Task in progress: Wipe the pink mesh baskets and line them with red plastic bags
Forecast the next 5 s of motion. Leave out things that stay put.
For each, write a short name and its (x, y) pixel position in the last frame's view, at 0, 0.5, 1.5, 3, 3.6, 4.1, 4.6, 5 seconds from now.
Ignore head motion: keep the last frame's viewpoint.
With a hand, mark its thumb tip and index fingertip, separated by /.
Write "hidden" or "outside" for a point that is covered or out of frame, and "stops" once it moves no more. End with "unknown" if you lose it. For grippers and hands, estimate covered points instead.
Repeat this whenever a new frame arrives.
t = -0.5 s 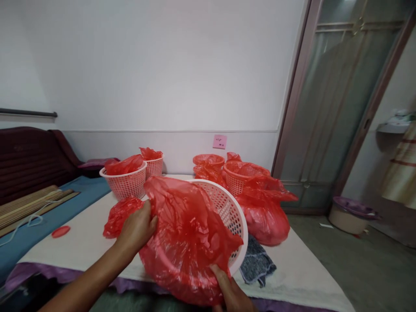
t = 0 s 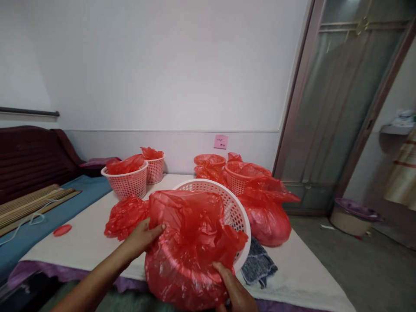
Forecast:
pink mesh basket: (203, 236) (202, 232) (199, 232) (188, 245) (185, 244) (188, 242) (190, 243) (192, 243)
red plastic bag: (190, 247) (199, 247) (203, 245) (188, 247) (185, 244) (188, 241) (190, 242) (193, 242)
left hand: (169, 222)/(167, 228) (165, 231)/(161, 237) (167, 233)/(163, 239) (176, 193)/(174, 198) (176, 186)/(171, 194) (177, 184)/(172, 193) (174, 186)/(171, 191) (173, 185)/(171, 190)

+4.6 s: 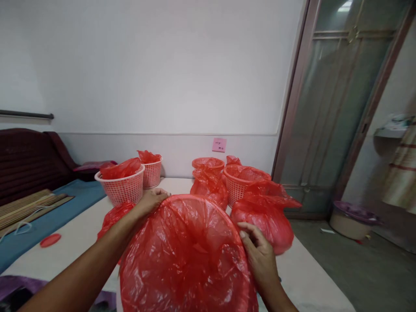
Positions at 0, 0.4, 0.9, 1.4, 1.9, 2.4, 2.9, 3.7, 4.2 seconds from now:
pink mesh basket: (187, 257) (190, 256) (206, 252) (211, 248) (210, 248) (210, 249) (204, 238) stops
red plastic bag: (187, 256) (191, 255) (210, 249) (212, 246) (212, 245) (212, 241) (209, 221) (205, 218) (202, 218)
left hand: (171, 193)/(168, 198) (170, 191)/(167, 197) (168, 193)/(169, 200) (167, 206)/(162, 211) (171, 205)/(165, 210) (166, 203)/(168, 210) (161, 208)/(164, 211) (173, 217)/(172, 223) (179, 216)/(180, 221)
right hand: (240, 230)/(238, 226) (239, 231)/(236, 225) (245, 229)/(244, 218) (244, 224)/(244, 217) (245, 225)/(244, 218) (246, 225)/(245, 219) (237, 211)/(236, 209) (235, 209)/(234, 208) (232, 209)/(231, 210)

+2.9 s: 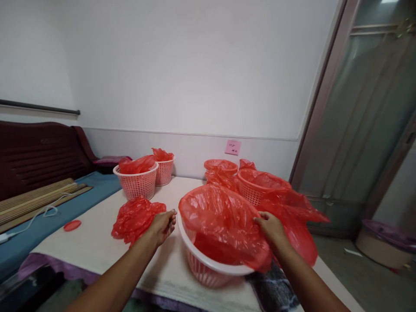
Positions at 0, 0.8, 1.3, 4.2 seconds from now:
pink mesh basket: (218, 243) (216, 242) (214, 243) (208, 240)
red plastic bag: (223, 225) (221, 222) (219, 221) (211, 225)
left hand: (176, 206)/(178, 210) (190, 217)/(189, 223) (196, 217)/(197, 223) (167, 228)/(166, 228)
right hand: (255, 218)/(253, 216) (253, 216)/(251, 215) (249, 215)/(249, 216) (247, 220)/(245, 219)

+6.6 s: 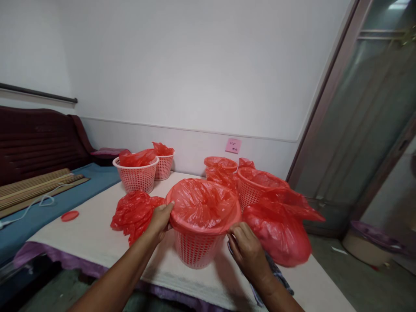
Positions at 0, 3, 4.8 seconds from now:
pink mesh basket: (201, 227) (191, 243) (197, 239)
red plastic bag: (203, 206) (188, 238) (200, 220)
left hand: (176, 201)/(178, 206) (218, 227)/(216, 229) (162, 224)/(164, 224)
right hand: (231, 234)/(229, 238) (236, 239)/(235, 237) (233, 220)/(235, 218)

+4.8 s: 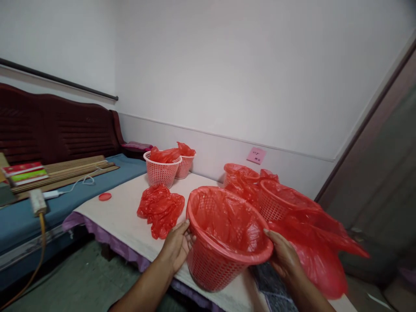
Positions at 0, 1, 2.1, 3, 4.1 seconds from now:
pink mesh basket: (223, 242) (225, 240) (220, 239) (249, 241) (246, 233)
red plastic bag: (227, 224) (225, 223) (221, 221) (255, 223) (249, 216)
left hand: (190, 220)/(192, 220) (214, 251)/(210, 239) (197, 192)/(197, 190) unknown
right hand: (261, 231)/(262, 230) (268, 253)/(269, 256) (269, 236)/(267, 234) (297, 242)/(303, 250) (279, 270)/(275, 271)

